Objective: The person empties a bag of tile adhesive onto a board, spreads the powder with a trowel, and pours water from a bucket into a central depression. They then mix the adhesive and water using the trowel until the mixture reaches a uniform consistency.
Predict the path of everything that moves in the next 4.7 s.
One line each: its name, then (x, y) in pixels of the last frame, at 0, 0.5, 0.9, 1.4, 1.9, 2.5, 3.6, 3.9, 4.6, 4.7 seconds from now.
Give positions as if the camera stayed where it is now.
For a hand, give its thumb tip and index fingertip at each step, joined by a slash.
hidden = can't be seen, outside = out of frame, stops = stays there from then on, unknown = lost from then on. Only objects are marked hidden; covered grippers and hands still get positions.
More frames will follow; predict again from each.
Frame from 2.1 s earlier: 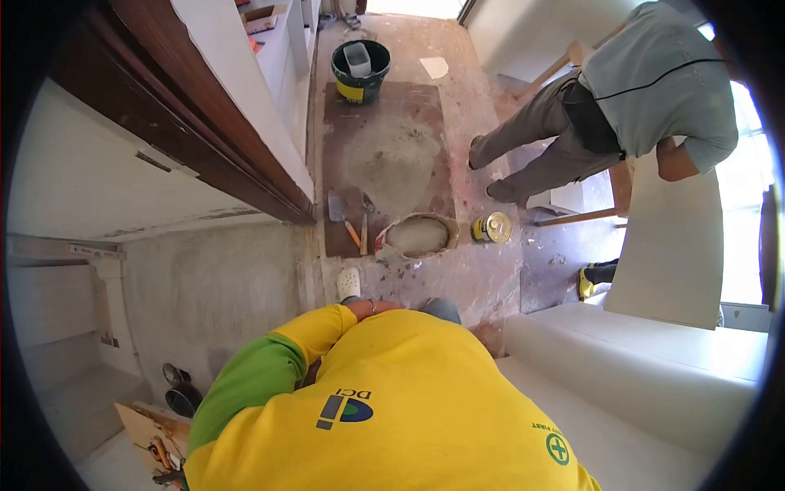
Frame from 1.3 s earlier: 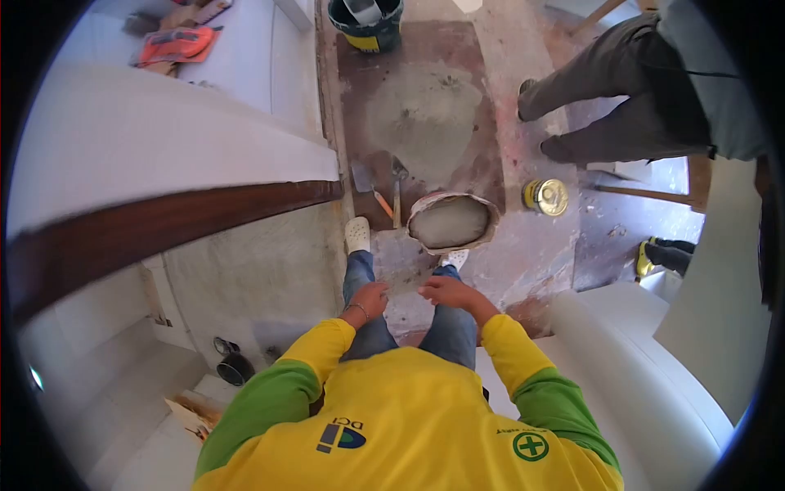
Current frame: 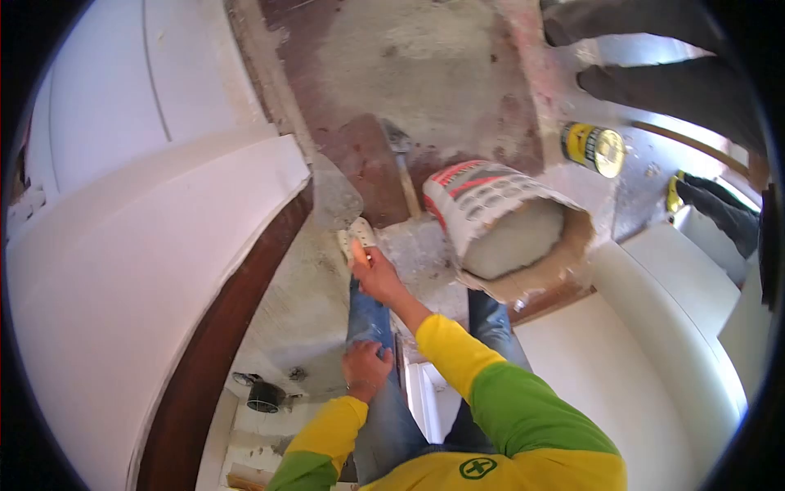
orange-handled trowel: (342, 211) (608, 331) (636, 274) (543, 269) (530, 263) (549, 280) (607, 239) (500, 68) (409, 4) outside
left hand: (388, 349)/(379, 343) (413, 311)/(387, 289) (432, 285)/(404, 260) (466, 260)/(456, 239) (468, 268)/(476, 243) (381, 287)/(355, 259) (359, 257)/(334, 247) (350, 259)/(327, 249) stops
right hand: (353, 260)/(363, 249) (584, 374)/(592, 342) (626, 307)/(623, 280) (527, 305)/(537, 278) (501, 302)/(515, 269) (529, 319)/(532, 283) (611, 336)/(603, 285) (521, 144)/(513, 121) (401, 45)/(415, 27) (417, 52)/(431, 28)

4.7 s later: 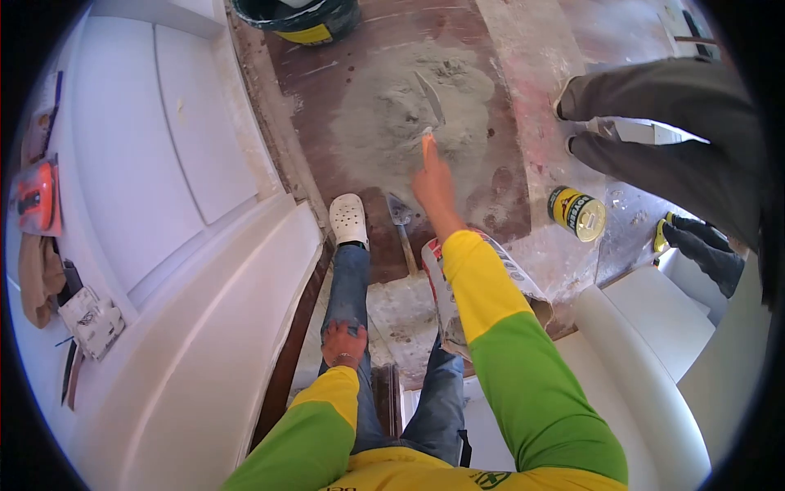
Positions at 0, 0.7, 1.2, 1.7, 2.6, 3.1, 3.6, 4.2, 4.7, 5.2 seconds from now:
orange-handled trowel: (432, 115) (562, 354) (517, 330) (506, 331) (495, 336) (506, 344) (518, 360) (526, 341) (448, 167) (419, 104)
left hand: (361, 326)/(345, 318) (383, 318)/(362, 309) (387, 311)/(364, 302) (397, 305)/(373, 298) (395, 313)/(371, 306) (397, 312)/(373, 305) (394, 310)/(369, 303) (377, 300)/(354, 295) (356, 286)/(337, 287) (349, 289)/(332, 289)
right hand: (420, 167)/(434, 140) (578, 400)/(578, 375) (521, 362)/(525, 331) (508, 366)/(514, 335) (496, 370)/(495, 339) (511, 387)/(506, 356) (525, 407)/(519, 375) (537, 404)/(532, 363) (444, 198)/(447, 187) (397, 122)/(405, 115)

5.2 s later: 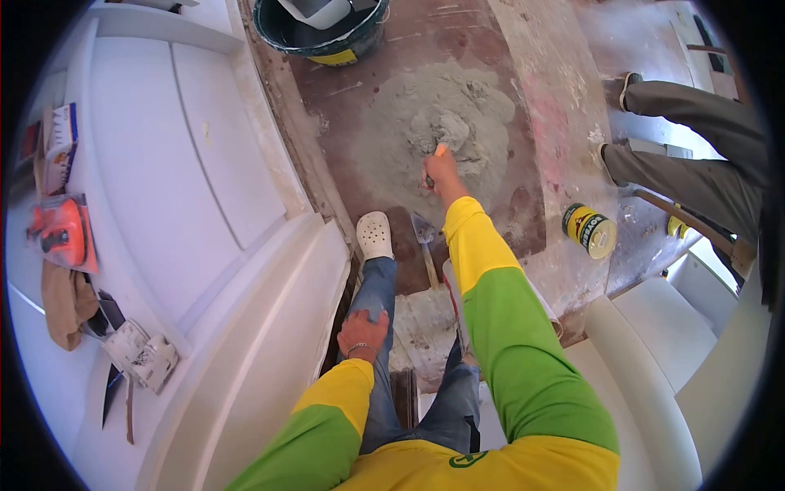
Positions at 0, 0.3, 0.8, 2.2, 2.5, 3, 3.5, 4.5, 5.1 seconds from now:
orange-handled trowel: (448, 137) (457, 128) (558, 266) (510, 343) (501, 342) (503, 342) (509, 353) (536, 375) (530, 318)
right hand: (427, 156)/(434, 148) (446, 173)/(461, 145) (546, 331)/(558, 299) (505, 375)/(510, 345) (493, 369)/(500, 343) (501, 371)/(502, 345) (510, 388)/(507, 362) (539, 420)/(537, 391) (546, 373)/(539, 340)

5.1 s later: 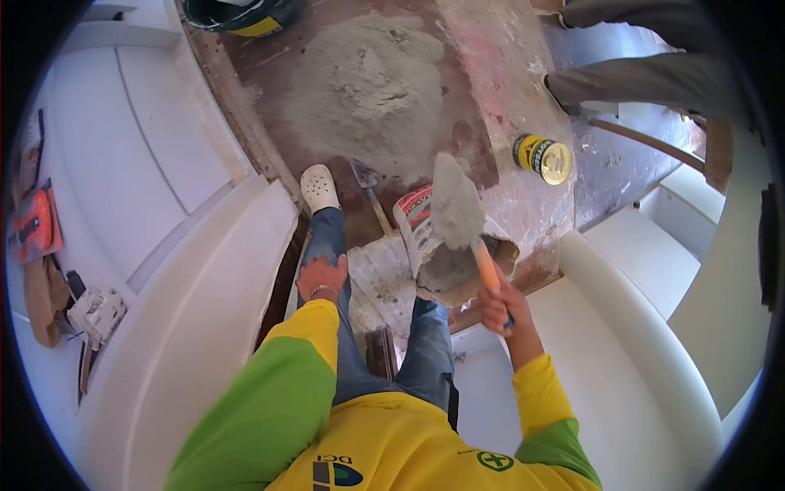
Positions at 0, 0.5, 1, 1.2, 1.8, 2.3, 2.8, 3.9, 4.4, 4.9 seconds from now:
orange-handled trowel: (465, 225) (405, 113) (390, 113) (399, 118) (405, 135) (506, 239) (500, 260) (458, 259) (459, 263) (472, 274)
left hand: (342, 255)/(324, 260) (332, 265)/(318, 269) (330, 273)/(317, 278) (330, 278)/(317, 282) (330, 277)/(318, 281) (341, 271)/(324, 273) (356, 255)/(334, 254) unknown
right hand: (496, 284)/(484, 252) (422, 139)/(417, 123) (406, 128)/(403, 121) (402, 138)/(400, 127) (417, 177)/(420, 149) (516, 302)/(525, 269) (512, 300)/(508, 272) (455, 291)/(460, 264) (458, 299)/(458, 272) (478, 319)/(474, 291)

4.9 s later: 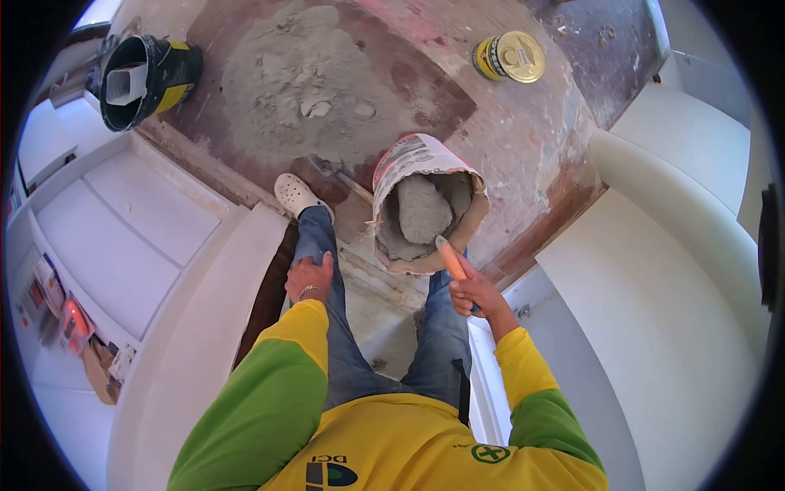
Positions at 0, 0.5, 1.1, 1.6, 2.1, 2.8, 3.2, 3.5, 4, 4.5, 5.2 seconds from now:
orange-handled trowel: (432, 228) (450, 249) (392, 218) (264, 109) (231, 83) (305, 78) (433, 227) (446, 196) (442, 219) (404, 249) (395, 243)
left hand: (328, 252)/(309, 257) (317, 250)/(302, 255) (299, 251)/(288, 258) (278, 260)/(275, 267) (276, 264)/(274, 270) (290, 261)/(285, 268) (313, 262)/(304, 268) (320, 264)/(310, 269) (315, 260)/(303, 265) (310, 260)/(300, 265) (318, 257)/(305, 261)
right hand: (452, 284)/(447, 247) (481, 316)/(474, 273) (431, 316)/(429, 252) (281, 136)/(287, 118) (227, 111)/(233, 98) (331, 142)/(339, 102) (503, 287)/(474, 237) (482, 235)/(456, 197) (447, 267)/(457, 229) (393, 286)/(407, 257) (398, 271)/(402, 246)

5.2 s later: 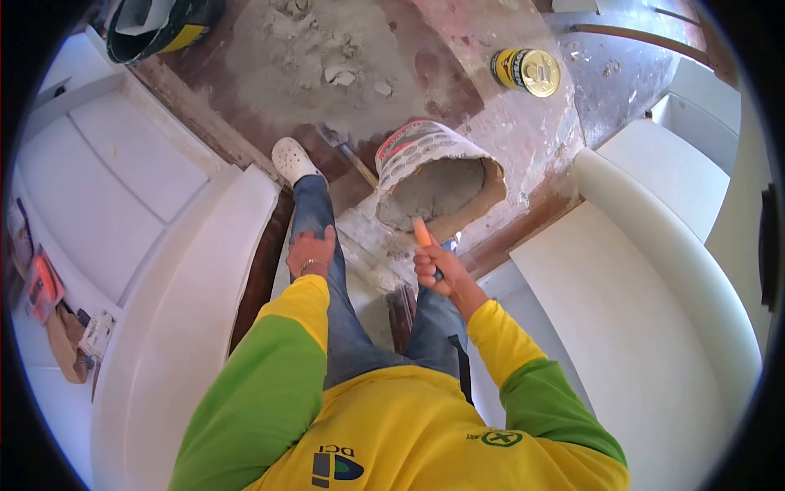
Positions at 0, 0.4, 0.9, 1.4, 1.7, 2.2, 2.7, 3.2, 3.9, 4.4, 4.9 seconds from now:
orange-handled trowel: (416, 220) (418, 221) (459, 211) (470, 188) (438, 203) (418, 205) (430, 207) (446, 210) (467, 224) (388, 115) (284, 42)
left hand: (329, 225)/(311, 228) (335, 222)/(316, 224) (333, 214)/(313, 217) (330, 219)/(310, 221) (327, 221)/(307, 224) (330, 220)/(311, 225) (331, 220)/(311, 224) (329, 225)/(310, 228) (316, 225)/(302, 231) (300, 222)/(290, 230) (289, 222)/(280, 230)
right hand: (418, 246)/(419, 223) (421, 245)/(420, 238) (476, 248)/(473, 221) (499, 207)/(481, 186) (458, 227)/(449, 201) (420, 247)/(425, 220) (429, 250)/(436, 223) (455, 266)/(460, 235) (497, 295)/(494, 253) (435, 185)/(427, 140) (292, 59)/(292, 46)

